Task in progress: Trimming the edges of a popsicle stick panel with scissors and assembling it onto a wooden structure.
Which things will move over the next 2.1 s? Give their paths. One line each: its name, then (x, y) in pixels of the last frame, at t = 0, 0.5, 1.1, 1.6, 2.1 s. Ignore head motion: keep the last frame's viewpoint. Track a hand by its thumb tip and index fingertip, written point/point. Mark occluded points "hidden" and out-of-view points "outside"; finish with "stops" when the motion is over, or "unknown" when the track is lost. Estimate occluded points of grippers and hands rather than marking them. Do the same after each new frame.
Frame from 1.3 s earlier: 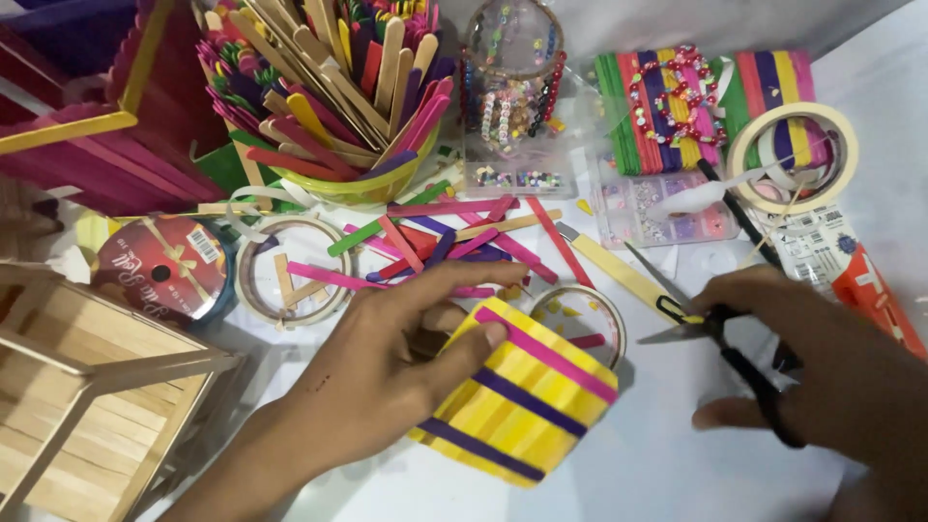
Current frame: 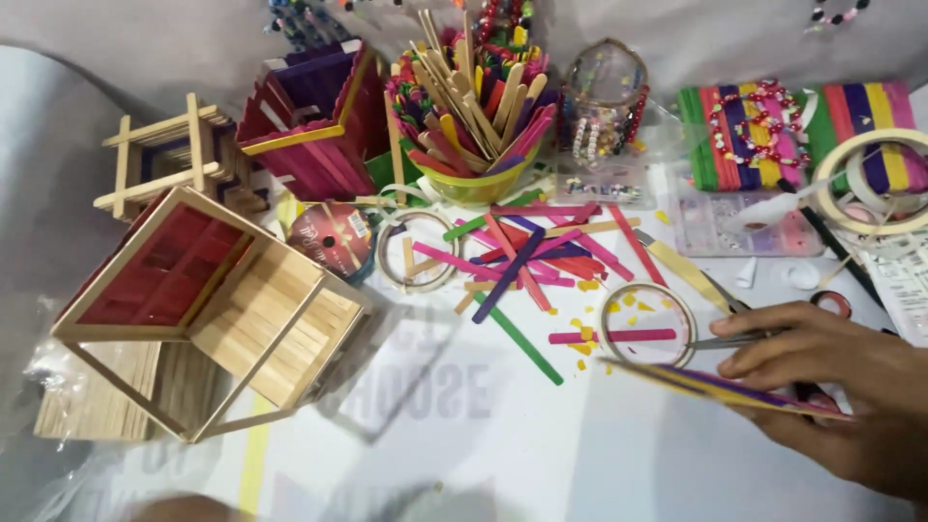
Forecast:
yellow popsicle stick panel: (725, 389) (772, 382) (916, 464) (669, 389) (629, 342)
wooden stick house frame with red panel: (210, 312) (206, 346) (642, 380) (633, 336) (604, 323)
left hand: outside/(241, 439) (143, 457)/(130, 422) (566, 360)/(568, 345) (564, 271)/(605, 267) (511, 258)/(570, 237)
right hand: (745, 417)/(730, 391) (792, 385)/(799, 371) (869, 313)/(851, 286) (645, 379)/(610, 327) (606, 309)/(574, 235)

